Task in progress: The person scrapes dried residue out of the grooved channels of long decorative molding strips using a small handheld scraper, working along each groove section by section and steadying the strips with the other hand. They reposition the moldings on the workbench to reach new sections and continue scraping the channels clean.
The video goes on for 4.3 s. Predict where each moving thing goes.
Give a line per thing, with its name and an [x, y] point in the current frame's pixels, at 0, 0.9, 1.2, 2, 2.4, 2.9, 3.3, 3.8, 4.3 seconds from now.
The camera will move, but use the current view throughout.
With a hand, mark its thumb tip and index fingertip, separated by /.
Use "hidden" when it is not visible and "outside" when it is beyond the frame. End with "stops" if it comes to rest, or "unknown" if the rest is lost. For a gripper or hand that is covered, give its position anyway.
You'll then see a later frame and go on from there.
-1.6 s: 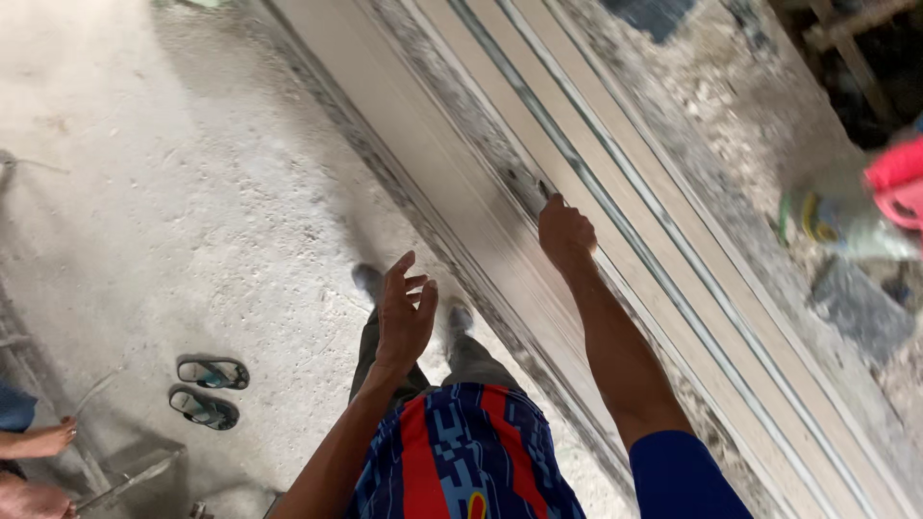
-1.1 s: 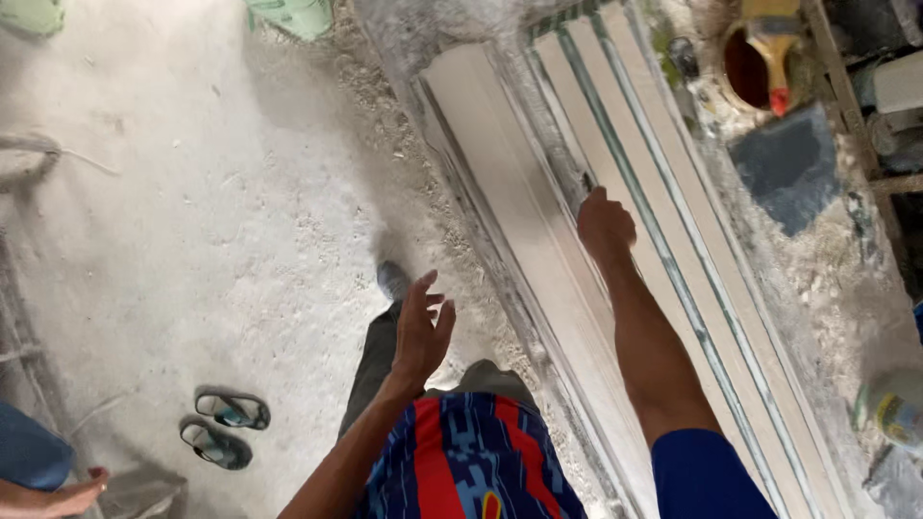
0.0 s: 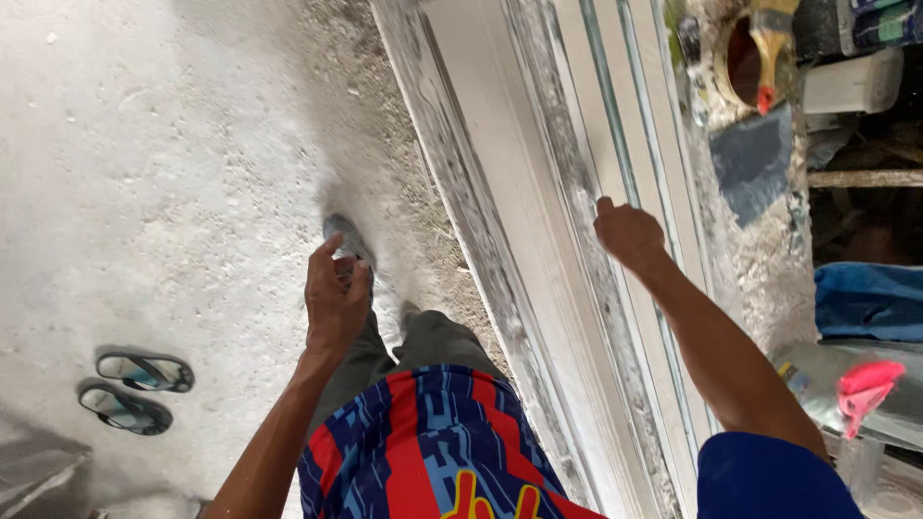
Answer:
small metal scraper with red handle: [601, 205] [667, 455] [684, 518] outside outside outside outside outside outside
left hand: [365, 265]/[340, 236] [541, 497]/[530, 469] outside outside outside outside outside outside outside
right hand: [606, 218]/[613, 219] [672, 473]/[676, 468] outside outside outside outside outside outside outside

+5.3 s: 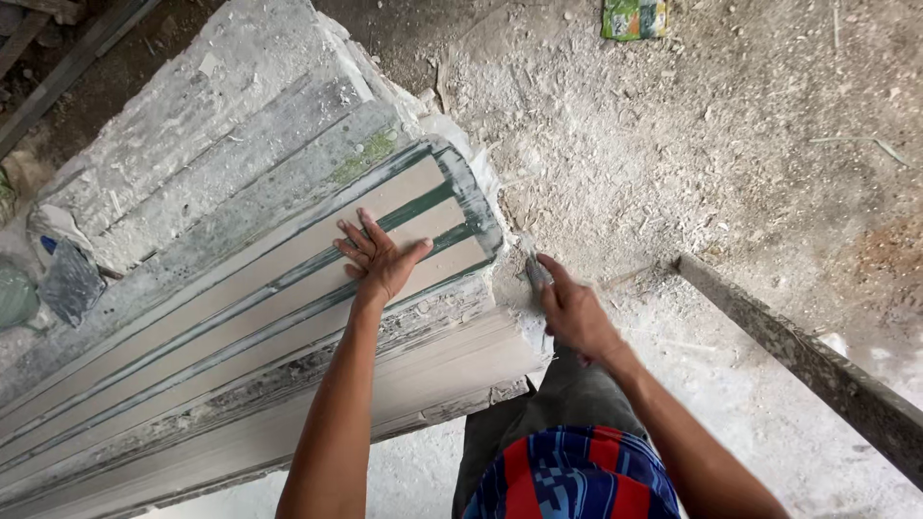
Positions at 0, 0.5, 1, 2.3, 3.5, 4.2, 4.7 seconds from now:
small metal scraper with red handle: [539, 278] [487, 288] [529, 238] [545, 187] [506, 132] [526, 124] [530, 168]
left hand: [431, 241]/[357, 212] [437, 227]/[367, 198] [454, 219]/[388, 183] [473, 203]/[402, 165] [466, 200]/[393, 160] [462, 195]/[390, 158] [460, 195]/[383, 158]
right hand: [543, 283]/[542, 254] [482, 289]/[499, 266] [520, 261]/[536, 235] [543, 219]/[546, 198] [506, 160]/[508, 139] [539, 165]/[540, 156] [527, 186]/[530, 168]

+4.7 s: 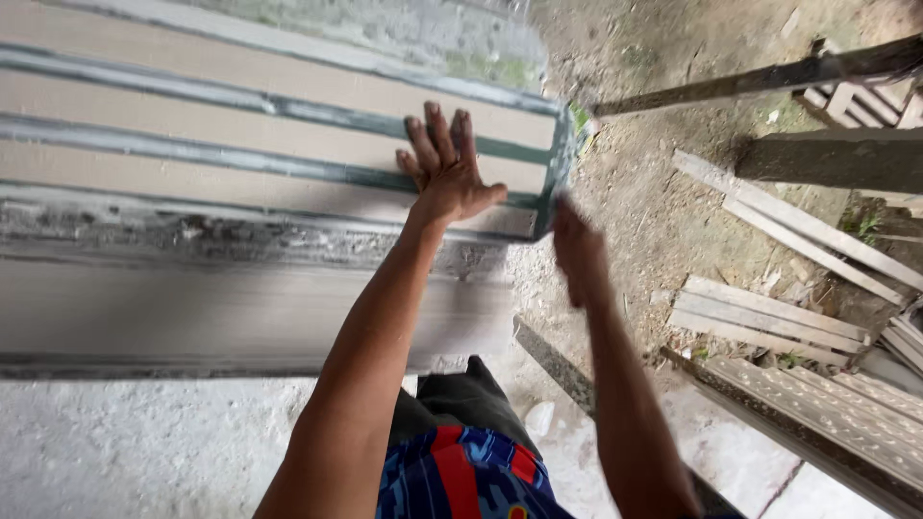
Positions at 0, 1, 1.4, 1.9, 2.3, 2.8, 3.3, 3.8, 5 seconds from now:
small metal scraper with red handle: [561, 208] [554, 108] [568, 108] [550, 100] [490, 75] [506, 76] [357, 35] outside [381, 51]
left hand: [508, 191]/[456, 109] [495, 182]/[449, 102] [501, 180]/[455, 100] [486, 175]/[441, 99] [378, 118]/[323, 114] [353, 102]/[294, 111] [355, 101]/[295, 108] [351, 98]/[294, 106] [349, 114]/[293, 122]
right hand: [558, 219]/[553, 206] [555, 130]/[544, 119] [569, 133]/[565, 121] [555, 112]/[546, 93] [500, 75]/[484, 75] [508, 79]/[495, 82] [346, 33]/[336, 31] outside [415, 54]/[376, 43]

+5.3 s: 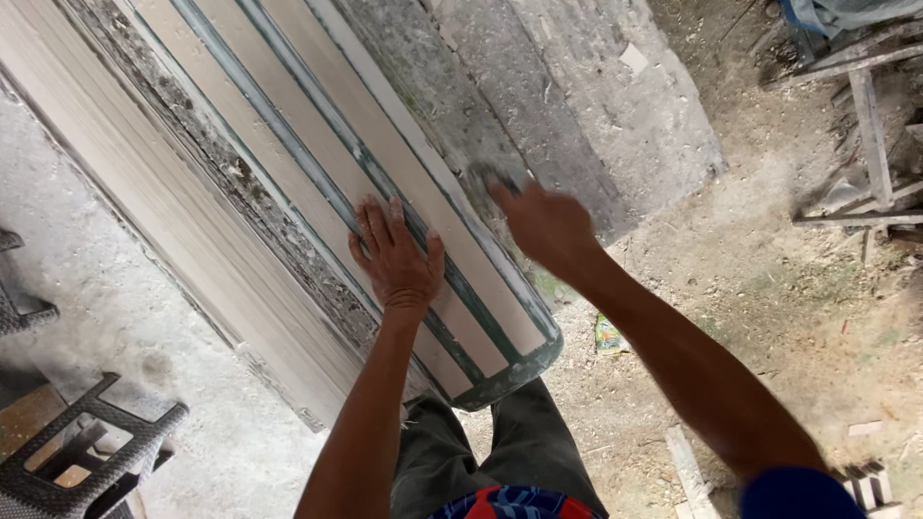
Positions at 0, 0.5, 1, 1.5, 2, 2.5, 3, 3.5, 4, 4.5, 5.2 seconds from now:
small metal scraper with red handle: [493, 183] [414, 44] [419, 98] [434, 83] outside [389, 18] [647, 319] [643, 340] [595, 295] [583, 260] [587, 257]
left hand: [431, 230]/[392, 200] [433, 230]/[394, 199] [437, 231]/[397, 198] [441, 230]/[400, 198] [442, 227]/[403, 196] [447, 226]/[408, 193] [451, 218]/[409, 183] [448, 212]/[406, 175] [448, 210]/[407, 175] [440, 200]/[401, 168] [439, 198]/[401, 164]
right hand: [505, 207]/[500, 185] [439, 65]/[436, 54] [439, 124]/[432, 106] [450, 92]/[430, 65] outside [423, 45]/[411, 23] [656, 343]/[642, 309] [641, 360]/[637, 330] [603, 328]/[600, 299] [581, 283]/[580, 255] [596, 277]/[600, 267]

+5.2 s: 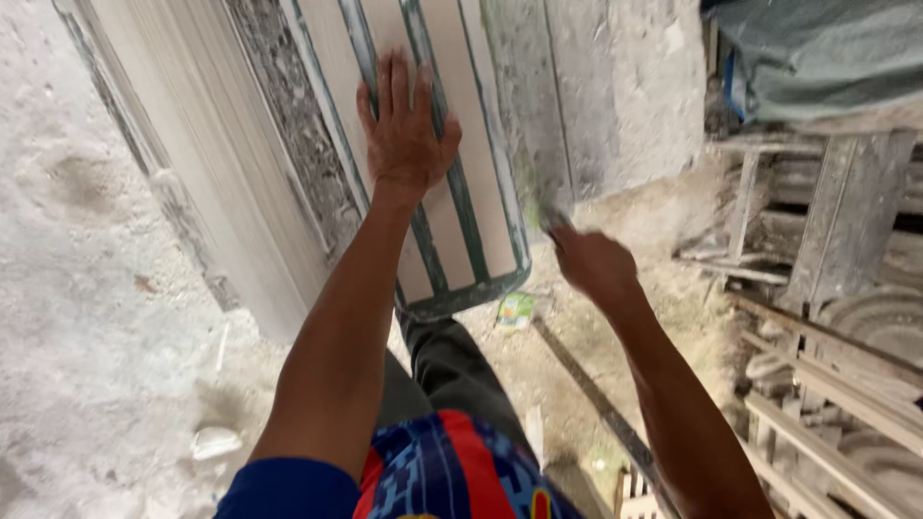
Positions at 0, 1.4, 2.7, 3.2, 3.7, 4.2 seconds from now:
small metal scraper with red handle: [554, 223] [499, 64] [501, 94] [488, 50] [511, 82] [507, 77]
left hand: [449, 114]/[422, 64] [452, 112]/[426, 60] [467, 118]/[447, 63] [467, 122]/[449, 69] [477, 135]/[453, 84] outside
right hand: [559, 242]/[560, 237] [503, 101]/[505, 96] [498, 88]/[503, 78] [477, 34]/[482, 18] [504, 76]/[512, 63] [500, 81]/[520, 65]

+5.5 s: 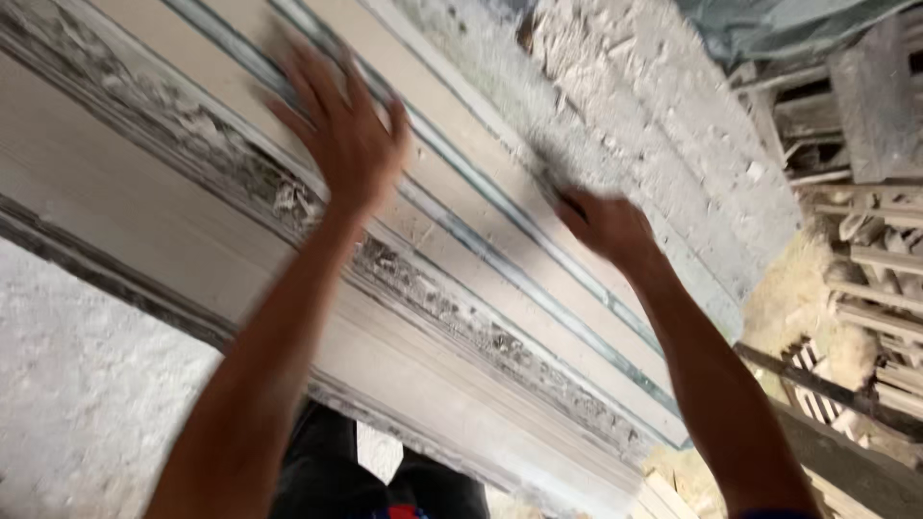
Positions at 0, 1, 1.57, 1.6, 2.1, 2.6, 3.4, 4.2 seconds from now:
small metal scraper with red handle: [560, 193] [559, 189] [482, 121] [464, 102] [437, 61] [477, 109] [545, 172] [445, 56]
left hand: [400, 96]/[342, 47] [340, 29]/outside [340, 27]/outside [340, 31]/outside [344, 31]/outside [344, 24]/outside [343, 29]/outside [394, 94]/[341, 45]
right hand: [563, 211]/[566, 195] [547, 194]/[549, 174] [485, 142]/[491, 125] [474, 129]/[480, 113] [445, 73]/[449, 59] [480, 128]/[485, 107] [529, 170]/[533, 143] [439, 61]/[446, 48]

